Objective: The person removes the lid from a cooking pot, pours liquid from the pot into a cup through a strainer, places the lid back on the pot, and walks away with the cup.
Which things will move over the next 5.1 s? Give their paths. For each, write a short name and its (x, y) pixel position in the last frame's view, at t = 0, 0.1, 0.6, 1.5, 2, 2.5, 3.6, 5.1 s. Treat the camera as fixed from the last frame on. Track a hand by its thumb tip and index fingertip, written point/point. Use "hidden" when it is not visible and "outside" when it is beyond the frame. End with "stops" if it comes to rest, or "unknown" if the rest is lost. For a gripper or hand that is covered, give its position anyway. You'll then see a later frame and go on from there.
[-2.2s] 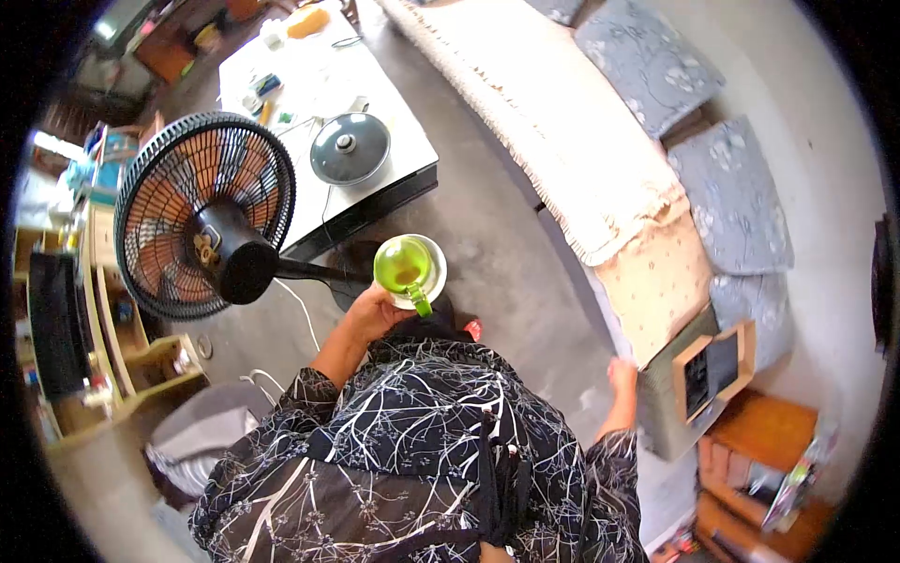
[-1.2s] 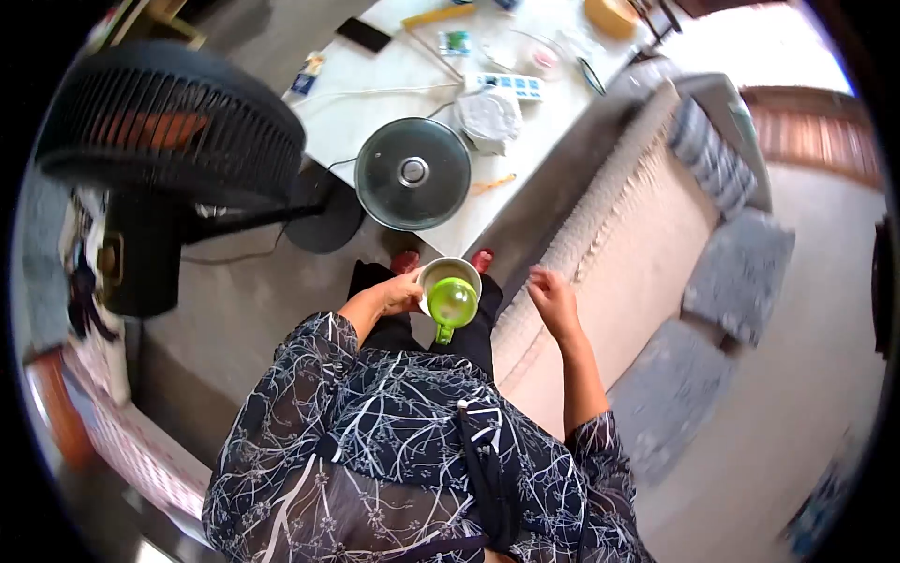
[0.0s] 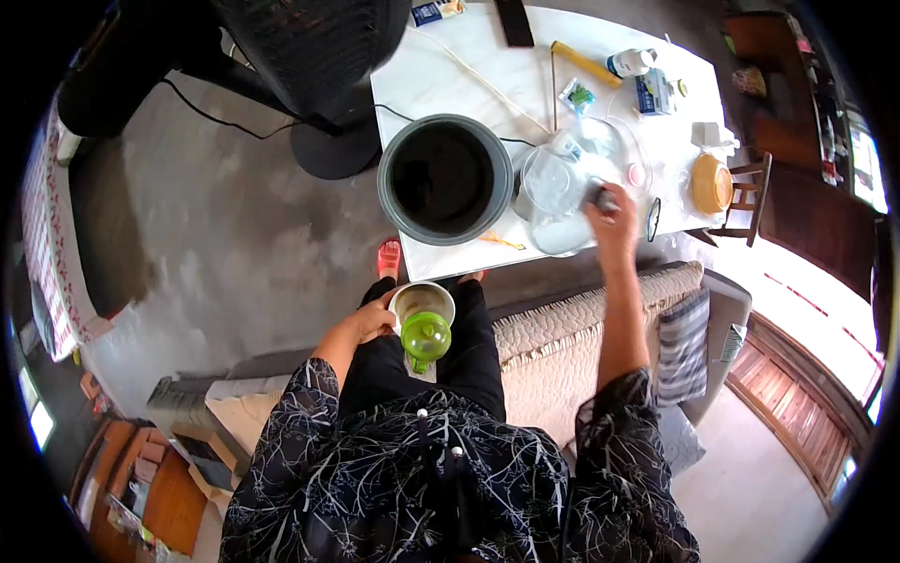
glass pot lid: (579, 193) (618, 223) (604, 274) (624, 195) (593, 130) (583, 118) (611, 113) (611, 113)
dark gray cooking pot: (444, 179) (444, 179) (444, 179) (444, 179) (444, 179) (444, 179) (445, 180) (486, 155)
white bowl: (422, 308) (431, 306) (490, 292) (508, 292) (492, 295) (481, 297) (422, 301) (432, 249)
clear cup with green flip top: (425, 335) (436, 331) (489, 319) (506, 323) (494, 326) (485, 329) (431, 328) (450, 265)
left hand: (396, 324)/(409, 292) (409, 321)/(419, 290) (477, 302)/(481, 273) (498, 306)/(498, 275) (484, 311)/(483, 280) (467, 313)/(470, 280) (403, 320)/(408, 286) (421, 261)/(426, 235)
right hand: (588, 208)/(601, 188) (627, 236)/(641, 224) (616, 273)/(626, 269) (637, 200)/(645, 189) (609, 123)/(607, 111) (594, 113)/(595, 101) (482, 210)/(476, 207) (528, 202)/(525, 191)

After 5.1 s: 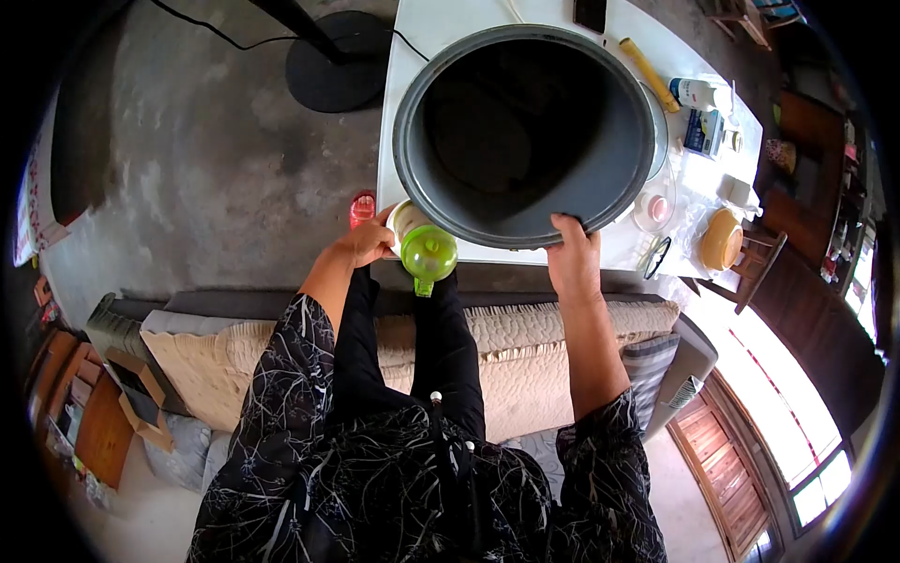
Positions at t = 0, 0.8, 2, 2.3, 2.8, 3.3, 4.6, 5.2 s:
dark gray cooking pot: (523, 137) (539, 146) (548, 169) (536, 161) (527, 144) (553, 143) (514, 184) (506, 185)
left hand: (396, 240)/(409, 208) (386, 235)/(390, 214) (427, 289)/(428, 281) (428, 292)/(428, 280) (413, 285)/(410, 277) (397, 267)/(397, 253) (397, 268)/(399, 257) (398, 269)/(400, 259)
right hand: (559, 216)/(558, 199) (568, 229)/(568, 211) (566, 252)/(570, 236) (561, 247)/(568, 227) (555, 232)/(561, 214) (572, 227)/(568, 215) (539, 267)/(539, 245) (536, 272)/(540, 246)

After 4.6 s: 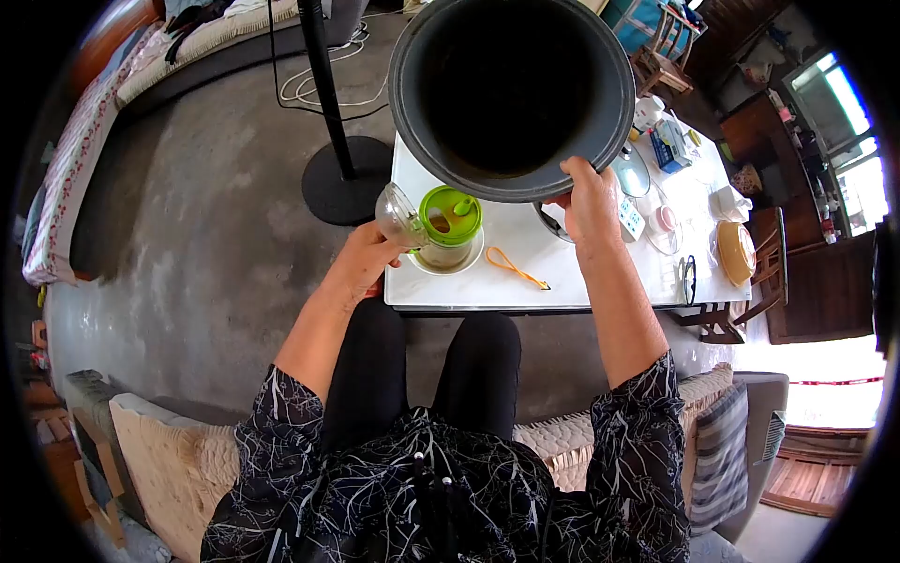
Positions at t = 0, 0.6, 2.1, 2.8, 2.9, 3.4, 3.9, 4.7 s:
dark gray cooking pot: (512, 94) (505, 95) (493, 97) (491, 101) (490, 101) (485, 103) stops
right hand: (566, 160)/(558, 154) (564, 160)/(559, 155) (559, 160)/(549, 162) (553, 166)/(548, 162) stops

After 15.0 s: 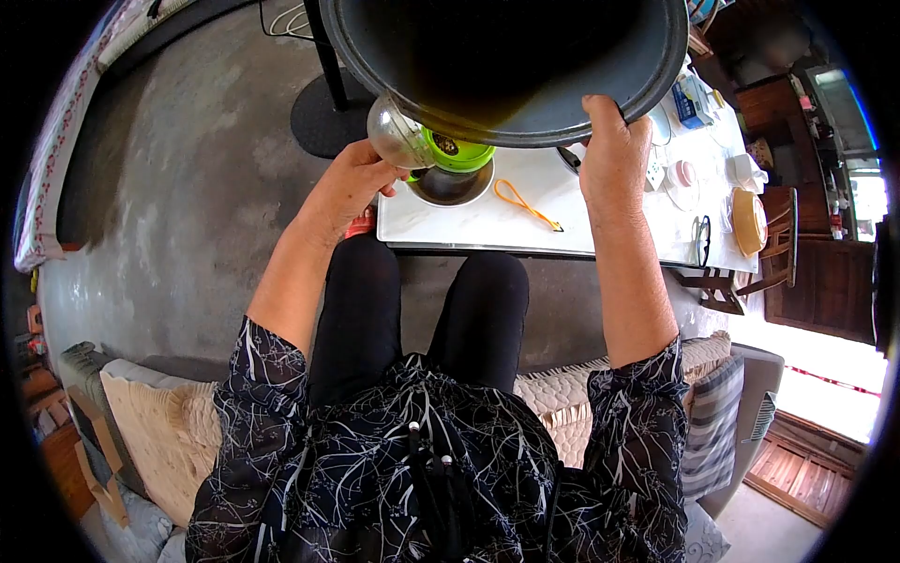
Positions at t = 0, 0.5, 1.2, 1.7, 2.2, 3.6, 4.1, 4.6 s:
dark gray cooking pot: (505, 25) (505, 26) (511, 20) (517, 20) (505, 11) outside stops
left hand: (407, 161)/(411, 159) (406, 162)/(412, 159) (405, 163)/(411, 160) (402, 163)/(408, 160) (372, 8)/(378, 11) (382, 24)/(396, 30) (387, 25)/(399, 34) (389, 24)/(402, 35)
right hand: (590, 93)/(582, 102) (598, 97)/(587, 109) (594, 83)/(584, 86) (595, 84)/(582, 85) (589, 73)/(578, 76) (532, 140)/(504, 109) (508, 131)/(482, 111) (507, 132)/(469, 104)

